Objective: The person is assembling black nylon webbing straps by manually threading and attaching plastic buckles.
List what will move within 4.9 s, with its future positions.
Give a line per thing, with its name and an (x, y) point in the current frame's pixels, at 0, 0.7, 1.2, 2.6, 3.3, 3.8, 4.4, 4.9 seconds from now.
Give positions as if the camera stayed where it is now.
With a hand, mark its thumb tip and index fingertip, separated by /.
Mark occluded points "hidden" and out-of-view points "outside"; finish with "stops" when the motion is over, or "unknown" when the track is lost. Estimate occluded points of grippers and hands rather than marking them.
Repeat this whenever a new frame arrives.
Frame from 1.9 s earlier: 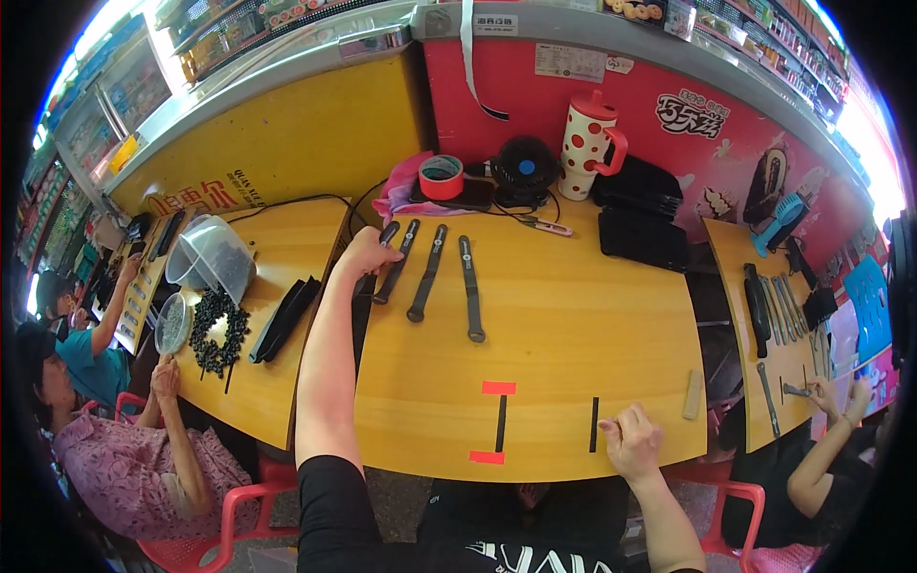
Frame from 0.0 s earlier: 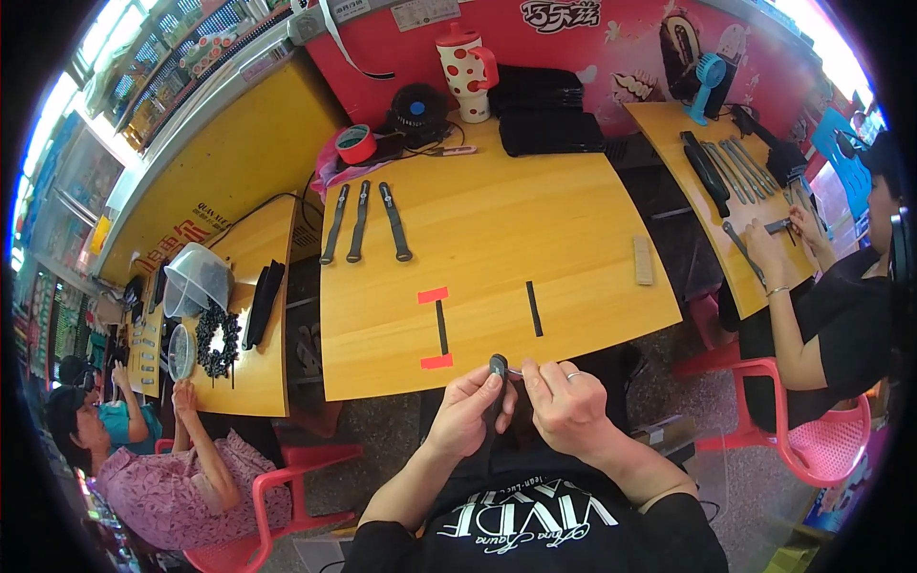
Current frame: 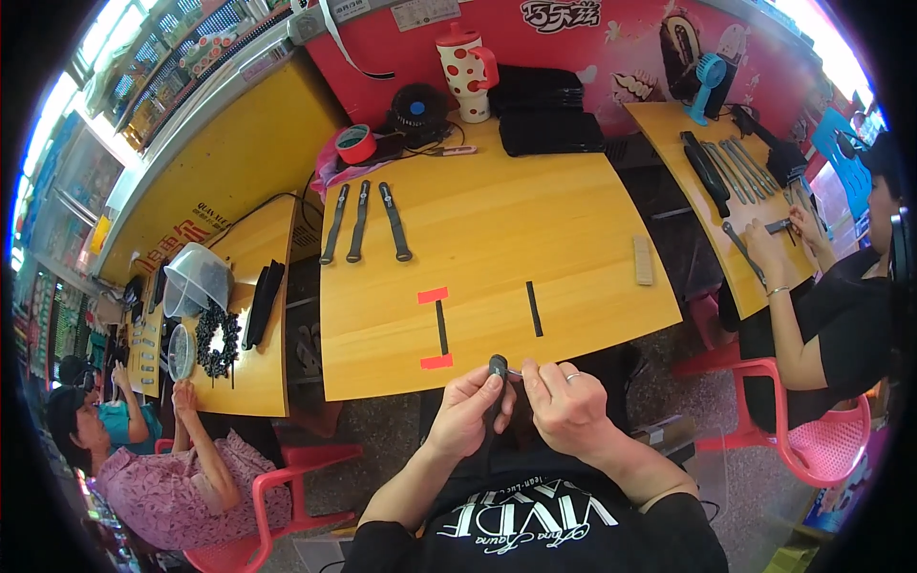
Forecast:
black nylon strap with buckle: (493, 408) (507, 390) (512, 395) (500, 422) (501, 429) (513, 403) (503, 428) (499, 425)
left hand: (496, 376)/(519, 377) (510, 396)/(517, 404) (505, 402)/(492, 406) (505, 398)/(524, 379) (508, 401)/(525, 388) (511, 412)/(517, 391) (501, 379)/(522, 378) (484, 366)/(509, 369)
right hand: (537, 391)/(532, 362) (536, 396)/(530, 373) (541, 402)/(540, 401) (519, 390)/(540, 393) (522, 406)/(544, 401) (533, 412)/(554, 406) (520, 395)/(543, 396) (508, 399)/(543, 374)

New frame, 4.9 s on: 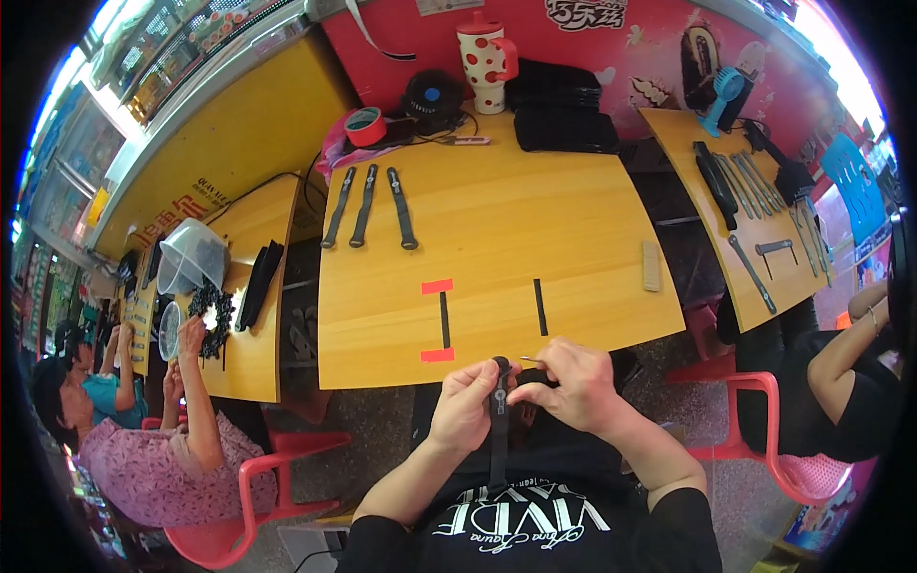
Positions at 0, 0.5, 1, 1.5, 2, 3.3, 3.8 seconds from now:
black nylon strap with buckle: (499, 423) (500, 429) (444, 392) (363, 417) (466, 317) (467, 186) (446, 189)
left hand: (487, 361)/(512, 365) (494, 376)/(512, 394) (398, 311)/(419, 315) (367, 345)/(366, 328) (467, 294)/(459, 298) (466, 189)/(450, 183) (459, 198)/(442, 196)
right hand: (510, 397)/(548, 373) (505, 398)/(547, 382) (498, 478)/(540, 461) (541, 394)/(589, 392) (576, 295)/(603, 310) unknown

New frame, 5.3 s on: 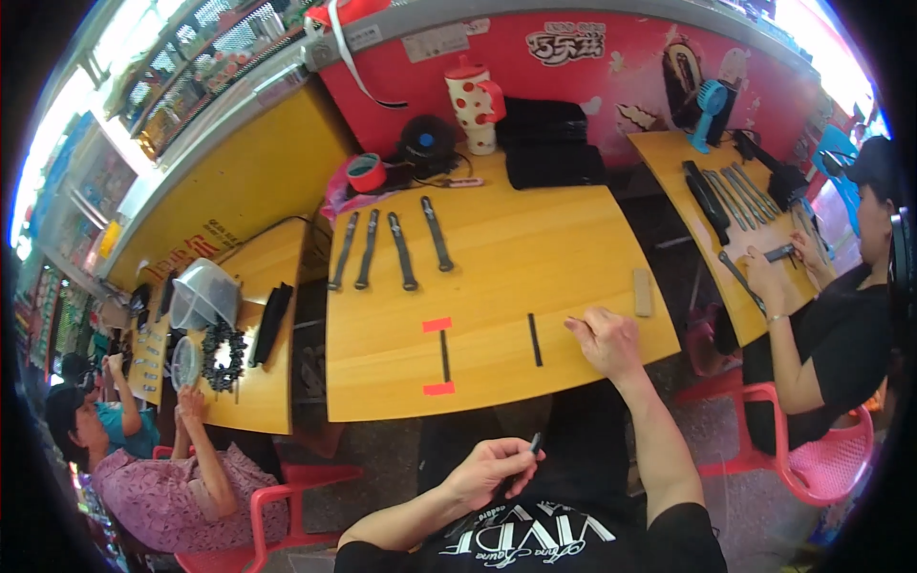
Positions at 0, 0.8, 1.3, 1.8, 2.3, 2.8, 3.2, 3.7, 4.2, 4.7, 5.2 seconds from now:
black nylon strap with buckle: (516, 473) (498, 448) (497, 446) (499, 449) (499, 446) (498, 441) (508, 420) (513, 420) (504, 410) (511, 425) (492, 462)
left hand: (527, 448)/(537, 456) (500, 401)/(522, 395) (501, 402)/(523, 397) (503, 405)/(524, 402) (502, 402)/(524, 400) (503, 405)/(522, 405) (508, 415)/(516, 423) (508, 424)/(506, 422) (510, 408)/(510, 391) (507, 426)/(510, 405) (504, 420)/(523, 423)
right hand: (570, 319)/(590, 329) (530, 406)/(538, 410) (530, 409)/(538, 412) (529, 413)/(537, 416) (533, 412)/(543, 417) (532, 416)/(540, 419) (527, 421)/(537, 421) (539, 426)/(544, 421) (519, 411)/(533, 411) (522, 424)/(538, 423) (523, 431)/(541, 425)

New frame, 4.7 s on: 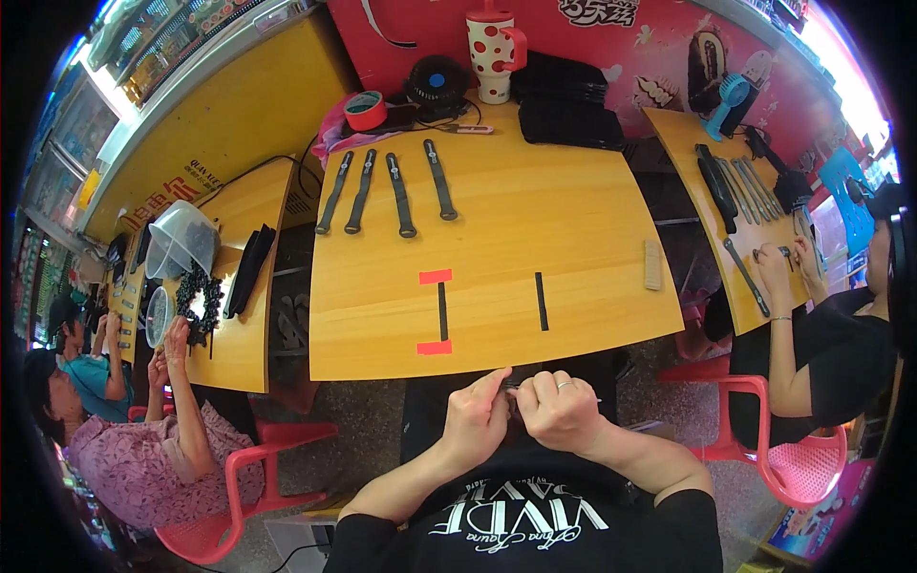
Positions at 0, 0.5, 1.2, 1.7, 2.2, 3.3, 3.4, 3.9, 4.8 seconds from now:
black nylon strap with buckle: (510, 393) (490, 432) (511, 433) (507, 432) (507, 441) (507, 448) (503, 441) (521, 397) (519, 404)
left hand: (506, 393)/(509, 370) (505, 387)/(524, 391) (511, 379)/(527, 382) (516, 396)/(527, 395) (515, 400)/(526, 400) (508, 409)/(523, 420) (493, 382)/(507, 402) (514, 407)/(530, 400) (501, 414)/(514, 394)
right hand: (522, 392)/(539, 392) (524, 399)/(544, 395) (531, 400)/(560, 408) (535, 405)/(553, 403) (534, 412)/(558, 408) (524, 428)/(548, 426) (512, 459)/(546, 454) (523, 404)/(553, 405) (520, 416)/(554, 411)

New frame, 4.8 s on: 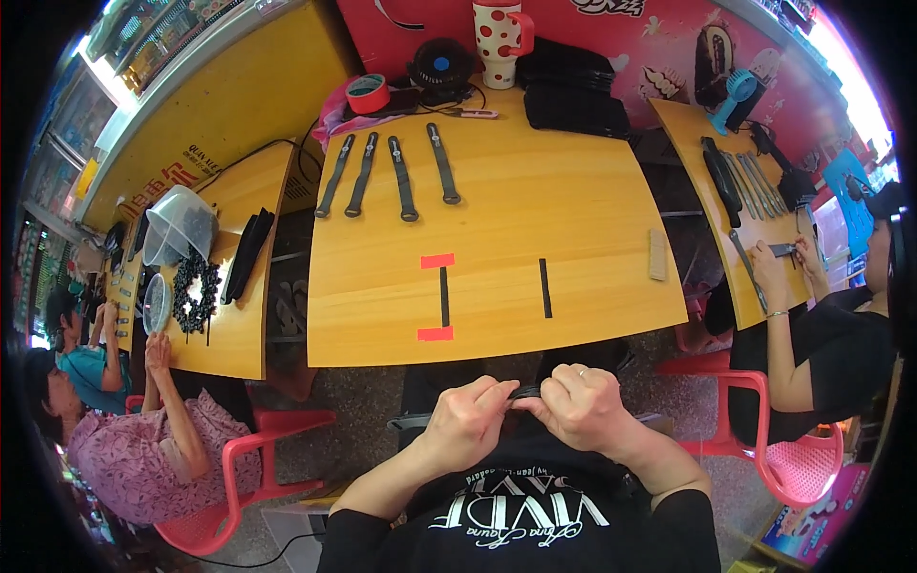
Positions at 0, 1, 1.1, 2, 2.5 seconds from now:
black nylon strap with buckle: (521, 394) (521, 385) (520, 385) (520, 385) (514, 430)
left hand: (503, 404)/(517, 384) (517, 390)/(532, 384) (517, 389)/(532, 383) (513, 392)/(524, 383) (501, 377)/(528, 388)
right hand: (522, 406)/(557, 402) (524, 381)/(538, 384) (523, 382)/(538, 384) (507, 394)/(545, 385) (521, 388)/(553, 390)

